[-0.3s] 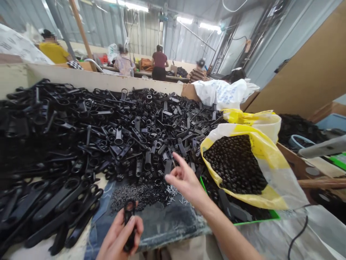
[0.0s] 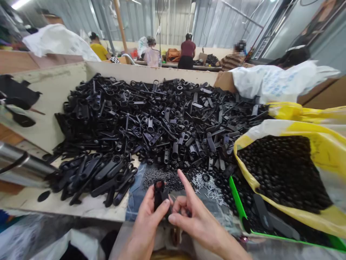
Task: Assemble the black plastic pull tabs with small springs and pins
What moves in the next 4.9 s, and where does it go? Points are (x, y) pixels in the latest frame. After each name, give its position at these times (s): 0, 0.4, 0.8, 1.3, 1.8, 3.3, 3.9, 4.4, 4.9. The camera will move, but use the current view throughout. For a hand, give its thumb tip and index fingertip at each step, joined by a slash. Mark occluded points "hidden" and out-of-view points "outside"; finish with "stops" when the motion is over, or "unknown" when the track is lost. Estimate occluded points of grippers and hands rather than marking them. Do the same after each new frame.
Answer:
black plastic ring-ended pull tab: (159, 196) (154, 196) (158, 195) (159, 195) (170, 200) (93, 173) hidden hidden hidden
flat black plastic tab: (172, 204) (164, 199) (164, 201) (165, 201) (171, 202) hidden hidden hidden hidden
black plastic ring-ended pull tab: hidden hidden hidden hidden hidden (143, 151) (149, 190) (148, 201) (158, 208)
thin metal pick tool: hidden hidden hidden hidden hidden hidden (153, 194) (164, 164) (168, 198)
left hand: (168, 194)/(162, 182) (161, 194)/(159, 183) (160, 192)/(164, 190) (160, 193)/(160, 186) (167, 206)/(168, 195) (98, 167)/(97, 164) (150, 178)/(156, 182) (157, 189)/(157, 183) (165, 204)/(167, 193)
right hand: (173, 217)/(179, 173) (172, 212)/(165, 198) (170, 214)/(163, 203) (170, 214)/(164, 202) (173, 200)/(173, 196) (138, 158)/(142, 151) (152, 201)/(155, 208) (167, 170)/(165, 167) (164, 201)/(164, 198)

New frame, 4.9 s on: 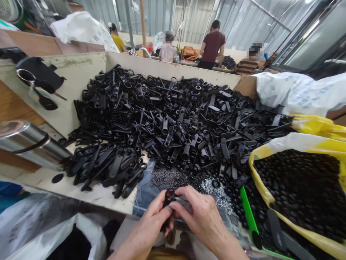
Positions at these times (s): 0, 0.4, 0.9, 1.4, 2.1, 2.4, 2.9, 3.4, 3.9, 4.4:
black plastic ring-ended pull tab: (168, 207) (172, 212) (174, 212) (173, 226) (177, 234) (169, 224) (166, 222) (163, 230) (162, 229) (139, 201)
round black plastic cap: (171, 195) (176, 206) (176, 208) (176, 222) (180, 228) (176, 216) (172, 215) (170, 221) hidden hidden
thin metal pick tool: (180, 198) hidden hidden hidden hidden hidden hidden hidden hidden (192, 206)
left hand: (176, 203)/(176, 193) (178, 216)/(182, 203) (176, 214)/(181, 205) (176, 229)/(179, 228) (169, 240)/(183, 230) (172, 233)/(174, 213) (177, 226)/(167, 208) (167, 235)/(168, 220) (168, 234)/(169, 227) (151, 201)/(148, 194)
right hand: (175, 200)/(174, 198) (187, 207)/(176, 200) (190, 213)/(174, 206) (185, 226)/(182, 230) (179, 233)/(180, 223) (180, 214)/(175, 205) (175, 217)/(170, 207) (173, 221)/(170, 218) (166, 219)/(165, 218) (187, 201)/(182, 209)

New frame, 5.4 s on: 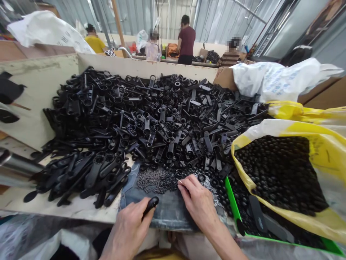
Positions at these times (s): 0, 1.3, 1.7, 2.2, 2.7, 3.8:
black plastic ring-ended pull tab: (150, 207) (141, 204) (141, 207) (141, 216) (145, 215) (153, 213)
thin metal pick tool: (180, 181) (181, 205) (172, 210) (172, 216) (174, 220) hidden
left hand: (151, 205)/(151, 209) (154, 201)/(152, 209) (154, 204)/(152, 212) (157, 214)/(153, 224) (158, 212)/(148, 224) (154, 214)/(157, 222)
right hand: (180, 184)/(177, 186) (172, 198)/(168, 203) (161, 205)/(158, 211) (158, 214)/(157, 220) (160, 219)/(158, 219) (163, 218)/(154, 213)

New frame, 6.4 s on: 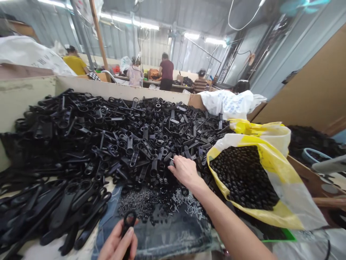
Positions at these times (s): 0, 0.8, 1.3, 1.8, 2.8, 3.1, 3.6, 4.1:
black plastic ring-ended pull tab: hidden hidden (126, 225) (132, 223) (149, 231) (133, 220) (45, 205) hidden
flat black plastic tab: (172, 165) (155, 240) (139, 228) (136, 231) (154, 231) (135, 219) (47, 205) hidden
right hand: (171, 166)/(174, 165) (151, 245)/(147, 240) (149, 242)/(142, 228) (143, 245)/(136, 232) (146, 232)/(151, 238) (140, 224)/(142, 217) (141, 190)/(139, 190) (138, 188)/(140, 194)

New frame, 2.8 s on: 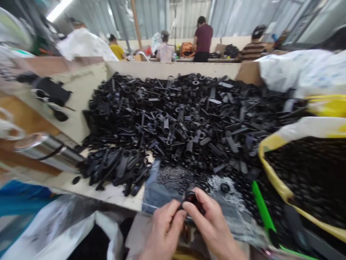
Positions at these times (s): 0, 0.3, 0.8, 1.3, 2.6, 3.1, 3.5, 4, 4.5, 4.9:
black plastic ring-ended pull tab: (187, 201) (172, 187) (112, 160) hidden hidden hidden hidden hidden hidden hidden
flat black plastic tab: (192, 202) (174, 187) (113, 161) hidden hidden hidden hidden hidden hidden hidden
black plastic ring-ended pull tab: hidden hidden hidden (167, 157) (178, 206) (203, 211) (222, 214) (230, 216) (215, 214) (203, 207)
round black plastic cap: hidden hidden hidden hidden (184, 197) (211, 206) (226, 209) (235, 213) (219, 208) (205, 203)
left hand: (185, 208)/(188, 221) (167, 189)/(171, 190) (113, 155)/(111, 151) (134, 164)/(139, 163) (187, 210)/(189, 207) (213, 221)/(207, 204) (230, 234)/(230, 220) (241, 231)/(243, 231) (232, 217)/(228, 218) (213, 208)/(209, 204)
right hand: (185, 200)/(189, 207) (179, 193)/(179, 187) (178, 165)/(176, 165) (176, 163)/(177, 168) (192, 202)/(185, 187) (217, 214)/(211, 201) (233, 218)/(229, 206) (242, 216)/(234, 210) (230, 212)/(219, 208) (216, 206)/(209, 204)

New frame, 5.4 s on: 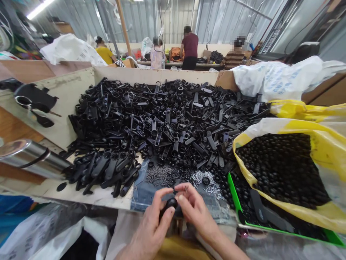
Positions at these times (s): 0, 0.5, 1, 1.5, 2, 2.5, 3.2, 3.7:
thin metal pick tool: hidden hidden hidden hidden (191, 201) (169, 189) (170, 188) hidden
black plastic ring-ended pull tab: (168, 207) (161, 213) (156, 222) (156, 227) (145, 206) (152, 188) (150, 188) (157, 190)
round black plastic cap: (172, 203) (165, 207) (161, 216) hidden hidden hidden hidden hidden
left hand: (173, 205)/(173, 192) (169, 221)/(169, 208) (164, 229)/(161, 224) (161, 236)/(162, 230) (155, 207)/(154, 203) (151, 189)/(154, 191) (148, 189)/(152, 188) (151, 192)/(158, 184)
right hand: (178, 196)/(174, 195) (166, 198)/(164, 203) (165, 215)/(160, 210) (161, 219)/(162, 222) (183, 199)/(179, 200) (170, 187)/(169, 192) (172, 187)/(170, 193) (186, 183)/(179, 178)

